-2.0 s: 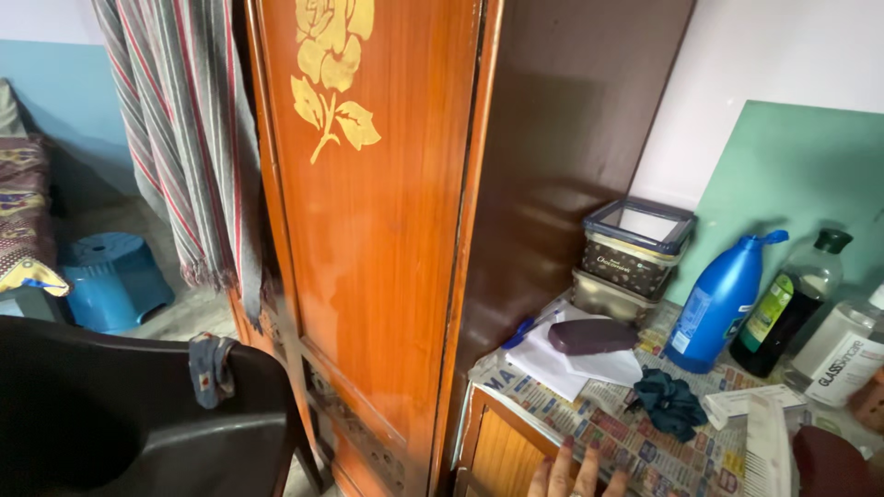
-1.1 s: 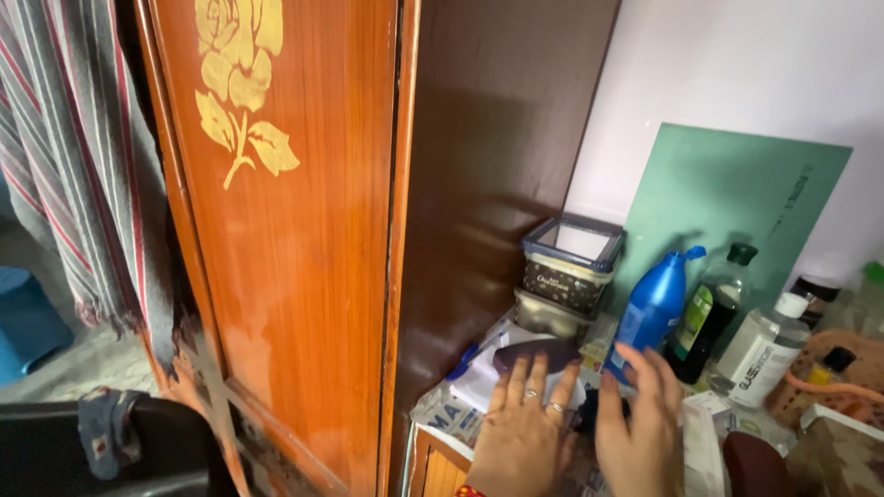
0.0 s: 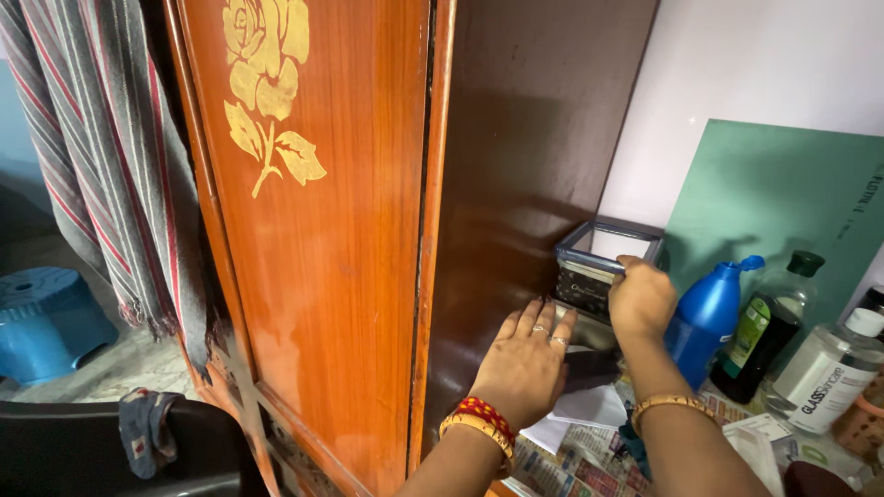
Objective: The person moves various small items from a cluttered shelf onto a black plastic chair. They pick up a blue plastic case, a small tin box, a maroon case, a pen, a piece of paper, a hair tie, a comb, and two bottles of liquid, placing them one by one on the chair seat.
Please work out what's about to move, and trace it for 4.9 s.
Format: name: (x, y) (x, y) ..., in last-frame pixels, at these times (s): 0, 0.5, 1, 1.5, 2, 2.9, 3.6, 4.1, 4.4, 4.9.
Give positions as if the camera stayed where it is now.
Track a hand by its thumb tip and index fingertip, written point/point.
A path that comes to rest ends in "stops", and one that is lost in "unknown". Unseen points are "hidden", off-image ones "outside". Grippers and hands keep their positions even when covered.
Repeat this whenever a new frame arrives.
blue plastic framed mirror: (610, 247) (621, 230) (633, 258) (622, 264) (596, 260) (522, 310) (323, 349) (175, 408) (140, 442) outside
left hand: (563, 361)/(567, 309) (598, 349)/(588, 270) (615, 336)/(608, 279) (602, 324)/(599, 295) (587, 318)/(570, 300) (504, 390)/(507, 370) (295, 444)/(290, 407) (150, 489)/(165, 472) outside/(130, 496) outside
right hand: (621, 278)/(620, 259) (639, 268)/(639, 245) (659, 294)/(654, 273) (644, 305)/(640, 282) (615, 309)/(642, 266) (588, 343)/(568, 330) (408, 367)/(392, 369) (259, 397)/(250, 429) (214, 428)/(216, 435) outside/(184, 471)

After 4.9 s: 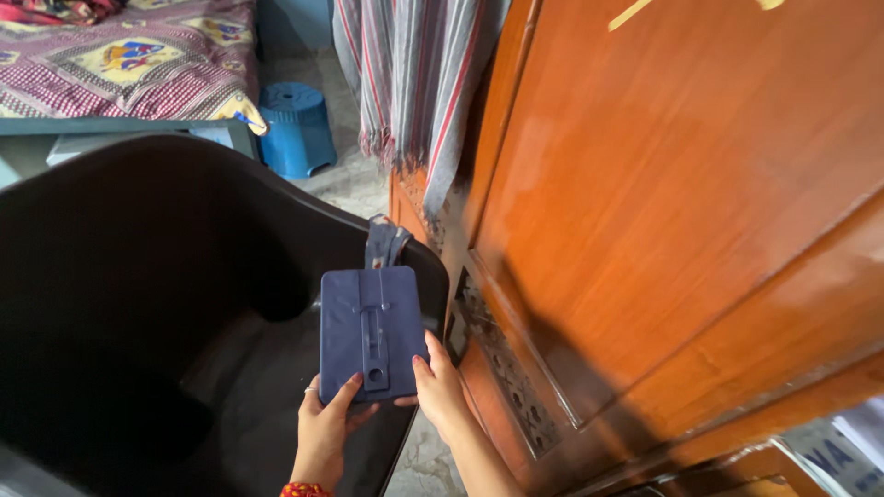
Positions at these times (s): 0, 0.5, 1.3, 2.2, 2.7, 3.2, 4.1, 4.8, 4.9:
blue plastic framed mirror: (373, 334) (371, 359) (383, 372) (379, 377) (379, 377) (379, 377) (379, 377) hidden hidden
left hand: (352, 378)/(349, 372) (365, 417)/(348, 395) (371, 428)/(347, 406) (382, 428)/(342, 404) (479, 382)/(443, 343) (743, 486)/(733, 404) outside outside outside
right hand: (415, 358)/(419, 329) (409, 375)/(412, 351) (414, 402)/(427, 369) (435, 410)/(440, 384) (515, 370)/(525, 341) (755, 446)/(756, 404) outside outside outside

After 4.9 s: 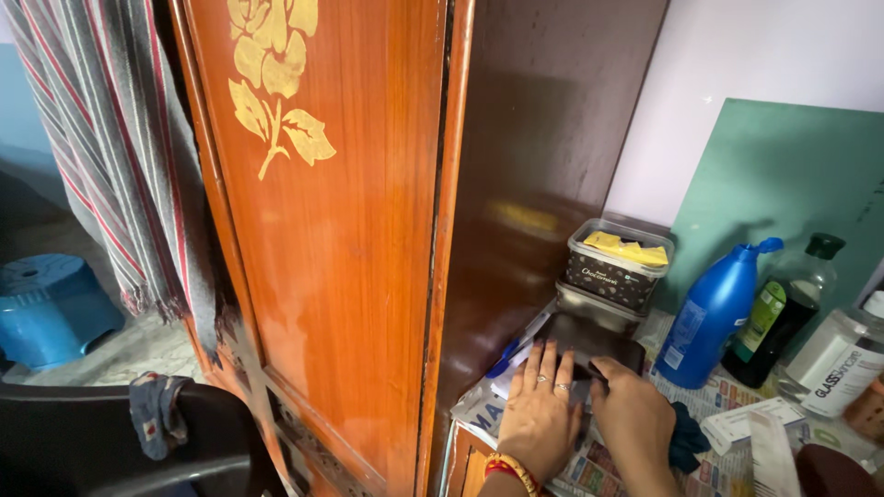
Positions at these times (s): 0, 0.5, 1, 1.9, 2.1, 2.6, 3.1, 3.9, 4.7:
brown printed Chocominis tub: (617, 266) (617, 266) (617, 266) (617, 266) (617, 266) (617, 266) (617, 266) (600, 270) (599, 321)
brown Chocominis lid: (591, 342) (589, 310) (639, 252) (623, 244) (621, 244) (618, 241) (619, 245) (618, 244) (617, 287)
left hand: (580, 405)/(564, 348) (571, 397)/(547, 334) (570, 389)/(542, 330) (568, 387)/(542, 328) (569, 386)/(544, 328) (566, 380)/(543, 325) (563, 377)/(539, 326) (564, 377)/(536, 324) (543, 282)/(539, 286)
right hand: (596, 383)/(597, 362) (627, 349)/(633, 330) (655, 284)/(664, 287) (608, 249)/(589, 262) (604, 250)/(606, 266) (605, 252)/(614, 249) (648, 262)/(652, 277) (651, 257)/(643, 263) (664, 316)/(646, 318)

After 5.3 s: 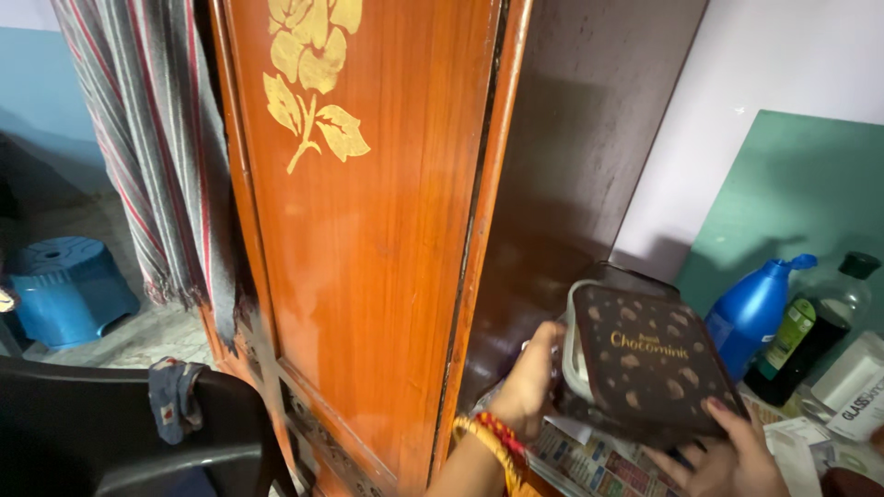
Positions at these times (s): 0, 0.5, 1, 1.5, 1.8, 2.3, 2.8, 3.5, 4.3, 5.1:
brown printed Chocominis tub: (639, 387) (623, 423) (598, 447) (502, 464) outside (218, 487) outside outside outside outside
brown Chocominis lid: (652, 356) (630, 402) (607, 430) (508, 444) (396, 473) (201, 474) outside outside outside outside
left hand: (558, 327)/(588, 346) (571, 397)/(543, 375) (534, 443)/(511, 390) (419, 464)/(437, 403) (323, 477)/(344, 413) (185, 465)/(214, 460) outside outside outside outside
right hand: (712, 401)/(702, 392) (686, 445)/(702, 405) (662, 440)/(665, 413) (591, 426)/(578, 409) (508, 426)/(490, 404) (346, 423)/(345, 409) (226, 454)/(238, 448) outside outside outside/(214, 491)

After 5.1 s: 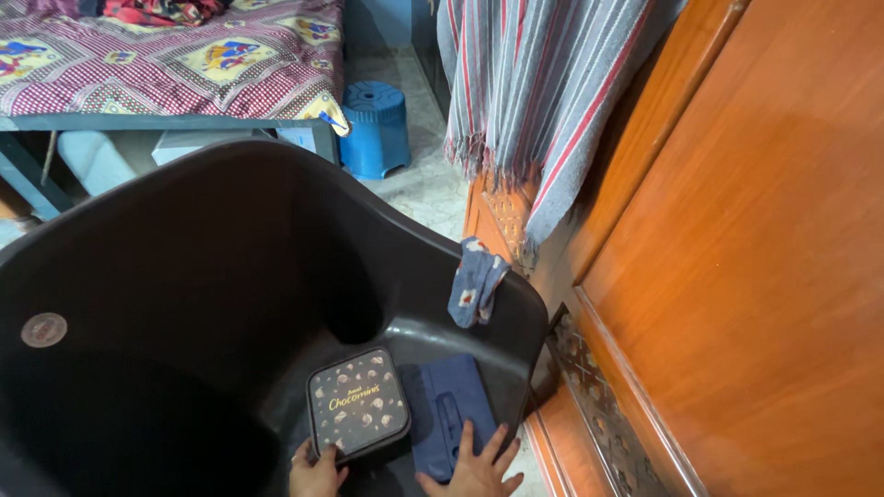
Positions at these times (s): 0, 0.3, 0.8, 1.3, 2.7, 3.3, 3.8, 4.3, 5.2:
blue plastic framed mirror: (452, 414) (461, 415) (468, 409) (473, 406) (453, 424) stops
brown printed Chocominis tub: (359, 413) (368, 416) (370, 406) (357, 387) (322, 390) stops
brown Chocominis lid: (358, 402) (366, 405) (369, 396) (356, 378) (322, 373) stops
left hand: (333, 440)/(316, 436) (353, 447)/(332, 450) (353, 439)/(337, 448) (341, 426)/(354, 428) unknown
right hand: (420, 483)/(472, 419) (426, 488)/(482, 420) (435, 479)/(491, 404) (451, 474)/(505, 400) (468, 464)/(511, 415) outside unknown

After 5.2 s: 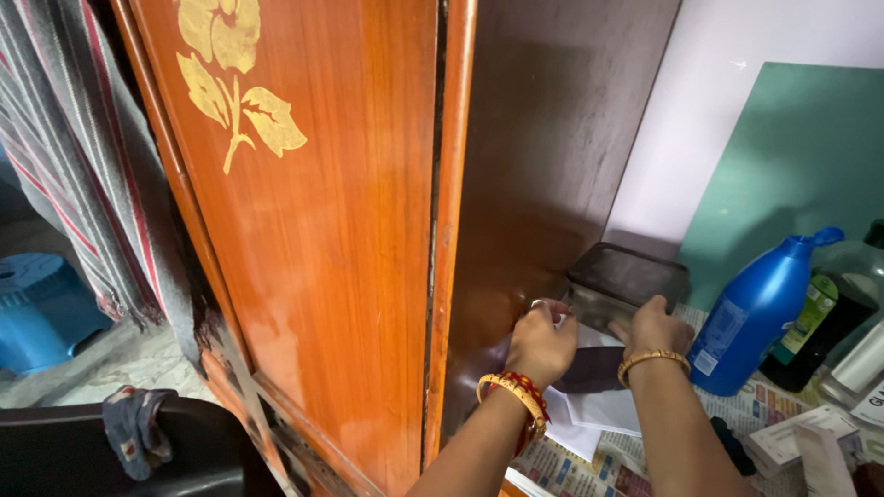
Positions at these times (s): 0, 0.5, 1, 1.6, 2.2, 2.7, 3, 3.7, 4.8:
translucent box with brown Chocominis lid: (624, 289) (619, 285) (653, 295) (706, 320) (681, 329) (446, 382) (193, 392) (60, 459) outside
left hand: (572, 315)/(561, 313) (577, 320)/(538, 294) (582, 292)/(549, 271) (648, 306)/(566, 262) (555, 264)/(493, 245) (92, 385)/(259, 300) outside/(26, 371) outside outside
right hand: (658, 296)/(662, 323) (658, 304)/(644, 305) (715, 344)/(692, 338) outside/(808, 347) outside/(819, 337) unknown

